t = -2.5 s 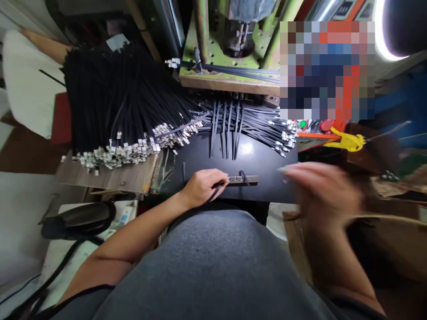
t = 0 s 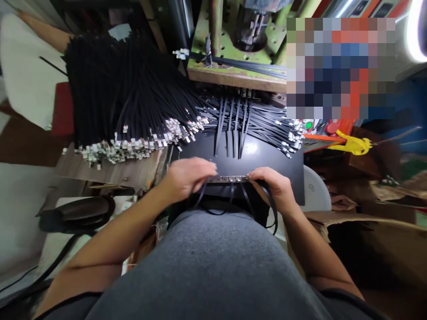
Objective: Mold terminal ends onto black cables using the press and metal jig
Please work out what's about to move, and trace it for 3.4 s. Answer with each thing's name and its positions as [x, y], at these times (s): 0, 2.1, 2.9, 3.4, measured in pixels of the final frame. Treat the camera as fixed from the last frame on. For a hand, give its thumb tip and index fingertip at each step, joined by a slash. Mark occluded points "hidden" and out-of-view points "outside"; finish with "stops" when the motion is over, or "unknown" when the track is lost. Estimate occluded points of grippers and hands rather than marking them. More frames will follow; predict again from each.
bunch of black cables: [232, 194] [226, 191] [234, 185] [234, 185]
left hand: [216, 180]/[219, 180] [205, 181]/[211, 182] [216, 128]/[226, 118] unknown
right hand: [253, 183]/[250, 182] [298, 109]/[294, 102] [263, 103]/[263, 97] [265, 79]/[263, 72]

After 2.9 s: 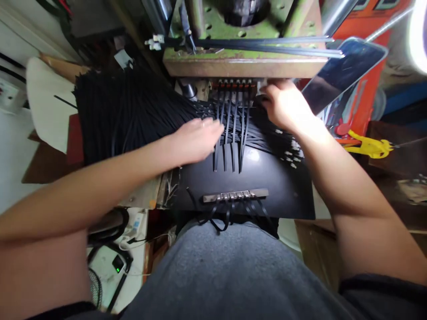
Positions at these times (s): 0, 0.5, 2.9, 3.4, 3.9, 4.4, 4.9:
slotted metal jig bar: [235, 94] [234, 92] [265, 174] [265, 174] [265, 174] [265, 174] [235, 190]
bunch of black cables: [234, 212] [234, 212] [228, 139] [227, 143] stops
right hand: [261, 116]/[261, 109] [261, 91]/[259, 83] [241, 93]/[235, 84] [277, 223]/[273, 227] unknown

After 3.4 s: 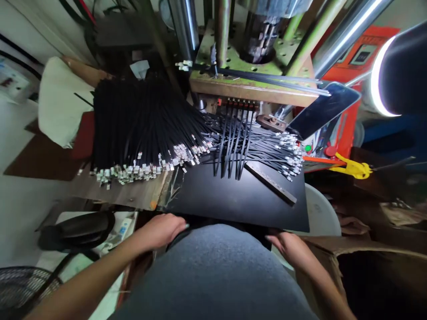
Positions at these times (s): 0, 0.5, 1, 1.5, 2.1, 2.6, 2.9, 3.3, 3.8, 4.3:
slotted metal jig bar: [271, 182] [271, 182] [271, 182] [238, 196] [241, 200] [241, 200] [241, 200] [243, 198] [245, 198] [247, 199]
bunch of black cables: hidden hidden hidden hidden [226, 157] [237, 180] [246, 198] [257, 220] [246, 219] [245, 219]
few black cables with metal tips: hidden hidden hidden hidden [175, 173] [145, 197] [181, 208] [215, 219] [219, 226] [221, 224]

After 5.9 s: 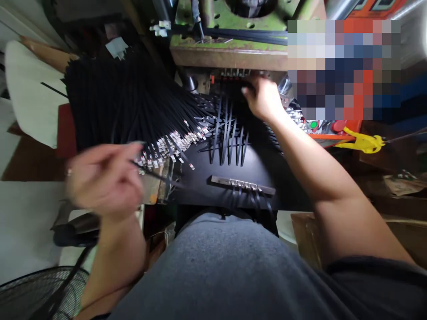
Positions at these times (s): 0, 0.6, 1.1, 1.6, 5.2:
slotted metal jig bar: [235, 84] [235, 84] [235, 84] [242, 81] [220, 190]
bunch of black cables: [246, 201] [243, 201] [231, 135] stops
right hand: [241, 91]/[243, 85] [308, 152]/[302, 135] [263, 75]/[258, 78] [262, 86]/[258, 77] [276, 210]/[270, 205]

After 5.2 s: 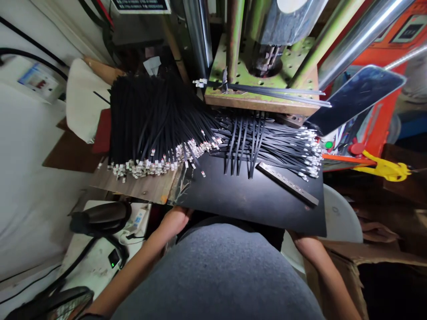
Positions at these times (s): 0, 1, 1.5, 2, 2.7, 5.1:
slotted metal jig bar: [288, 184] [288, 184] [288, 184] [272, 187] [245, 192] [242, 193]
bunch of black cables: hidden [195, 130] [259, 180] [255, 191] [248, 213] [241, 209]
right hand: [283, 229]/[277, 223] [204, 138]/[212, 131] [292, 187]/[293, 193] unknown

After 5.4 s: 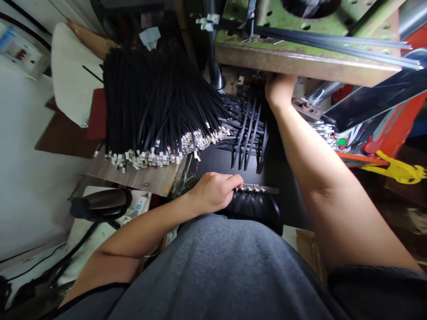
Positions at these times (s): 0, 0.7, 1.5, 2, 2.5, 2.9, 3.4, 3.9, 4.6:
slotted metal jig bar: hidden [266, 94] [266, 94] [266, 94] [266, 94] [266, 94] [266, 94] [280, 124] [300, 168]
bunch of black cables: [250, 133] [250, 133] [250, 133] [250, 133] [250, 133] [250, 133] [250, 133] [267, 154] [293, 186]
single black cable: hidden hidden [208, 161] [203, 172] [187, 188] [204, 207] [220, 198] [220, 198] hidden
left hand: [232, 189]/[241, 189] [222, 193]/[232, 182] [190, 170]/[197, 158] [194, 212]/[205, 200] [196, 186]/[205, 184] [228, 188]/[231, 188] [241, 127]/[253, 122] unknown

